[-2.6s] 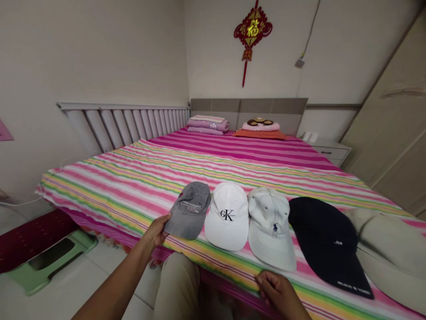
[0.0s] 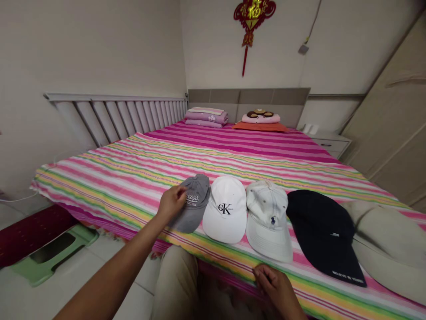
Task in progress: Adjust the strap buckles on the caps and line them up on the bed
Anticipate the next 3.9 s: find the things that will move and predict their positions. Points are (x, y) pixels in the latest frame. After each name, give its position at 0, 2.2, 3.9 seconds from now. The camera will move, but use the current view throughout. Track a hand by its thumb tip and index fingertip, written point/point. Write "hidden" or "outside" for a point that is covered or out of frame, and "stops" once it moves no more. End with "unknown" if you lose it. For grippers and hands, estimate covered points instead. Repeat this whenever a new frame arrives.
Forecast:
left hand: (183, 194)/(186, 192) (213, 231)/(210, 236) (187, 226)/(186, 229)
right hand: (254, 267)/(260, 285) (330, 265)/(336, 277) (374, 283)/(385, 294)

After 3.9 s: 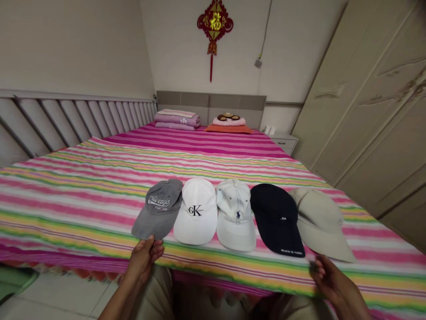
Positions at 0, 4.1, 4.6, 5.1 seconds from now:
right hand: (313, 251)/(319, 258) (252, 257)/(251, 264) unknown

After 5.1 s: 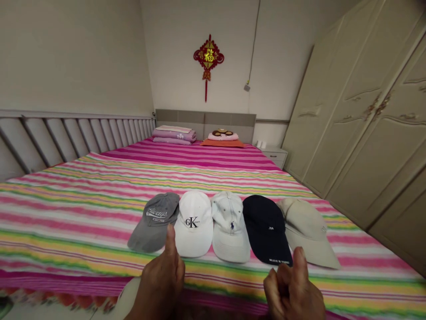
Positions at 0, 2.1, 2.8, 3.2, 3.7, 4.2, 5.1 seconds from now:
gray cap with white lettering: (156, 222) (202, 286) (200, 309) (193, 316) outside outside outside
right hand: (274, 269)/(302, 251) (224, 259)/(217, 242) (223, 265)/(221, 265) (216, 277)/(205, 273) (220, 274)/(213, 280) (218, 272)/(219, 286) (224, 257)/(222, 269)

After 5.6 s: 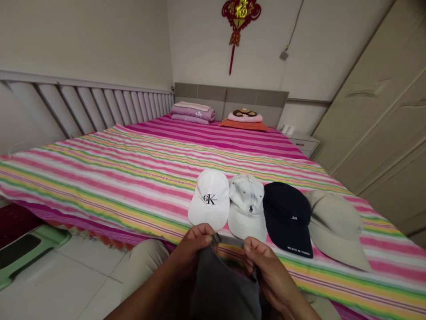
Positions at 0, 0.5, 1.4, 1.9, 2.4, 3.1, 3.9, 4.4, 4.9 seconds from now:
gray cap with white lettering: (225, 286) (224, 287) (161, 185) (176, 189) (176, 189) (176, 189) (176, 189) (176, 189) hidden
white CK cap: (210, 199) (210, 199) (210, 199) (209, 190) (215, 261) (248, 280) (232, 261) (202, 206) (175, 191)
left hand: (212, 236)/(212, 239) (210, 288)/(221, 242) (166, 146)/(166, 149) (186, 191)/(187, 192) (209, 212)/(210, 207) (246, 236)/(239, 233) (193, 228)/(201, 226) (177, 221)/(179, 208) (158, 193)/(155, 190)
right hand: (245, 242)/(250, 256) (246, 227)/(250, 235) (220, 230)/(220, 235) (218, 209)/(220, 211) unknown

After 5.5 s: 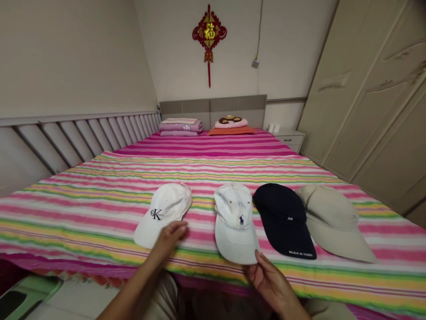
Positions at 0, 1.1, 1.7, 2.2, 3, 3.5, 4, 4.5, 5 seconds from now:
pale blue polo cap: (236, 222) (237, 307) outside (235, 311) (225, 291) (204, 262) (154, 196) (154, 213) (159, 215)
left hand: (181, 224)/(182, 224) (229, 259)/(232, 245) (237, 267)/(239, 263) (223, 248)/(222, 251) (200, 264)/(206, 262) (182, 248)/(187, 251) (151, 186)/(150, 187) (149, 192)/(152, 197) (162, 221)/(158, 205)
right hand: (253, 251)/(255, 250) (250, 256)/(252, 260) (250, 258)/(251, 267) (257, 240)/(264, 249) (251, 244)/(250, 243) (248, 233)/(238, 224) (254, 264)/(243, 261) (252, 267)/(245, 266) (299, 249)/(301, 246)

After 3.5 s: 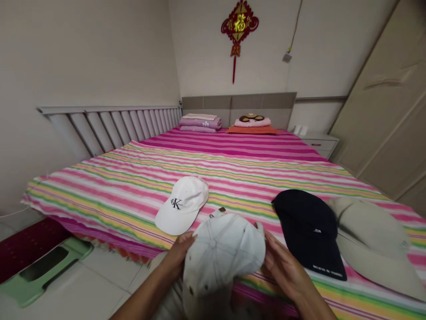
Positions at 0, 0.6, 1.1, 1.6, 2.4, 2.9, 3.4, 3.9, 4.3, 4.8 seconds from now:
pale blue polo cap: (223, 256) (177, 185) (174, 201) (180, 203) stops
dark navy cap: (310, 231) (310, 231) (310, 231) (308, 228) (242, 278) (259, 302) (258, 303) (261, 311) (265, 313) (249, 295)
left hand: (200, 238)/(203, 242) (174, 176)/(172, 177) (170, 181)/(172, 186) (181, 210)/(177, 195) (224, 224)/(228, 214) (247, 257)/(254, 245) (248, 256)/(251, 248) (253, 262)/(255, 257) (251, 260)/(249, 256) (231, 231)/(227, 237)
right hand: (269, 236)/(258, 225) (271, 268)/(258, 264) (268, 271)/(260, 268) (324, 264)/(327, 261) (283, 303)/(277, 300) (269, 252)/(272, 266) (269, 245)/(275, 259) (261, 249)/(267, 264) (260, 245)/(268, 260) (278, 244)/(271, 246)

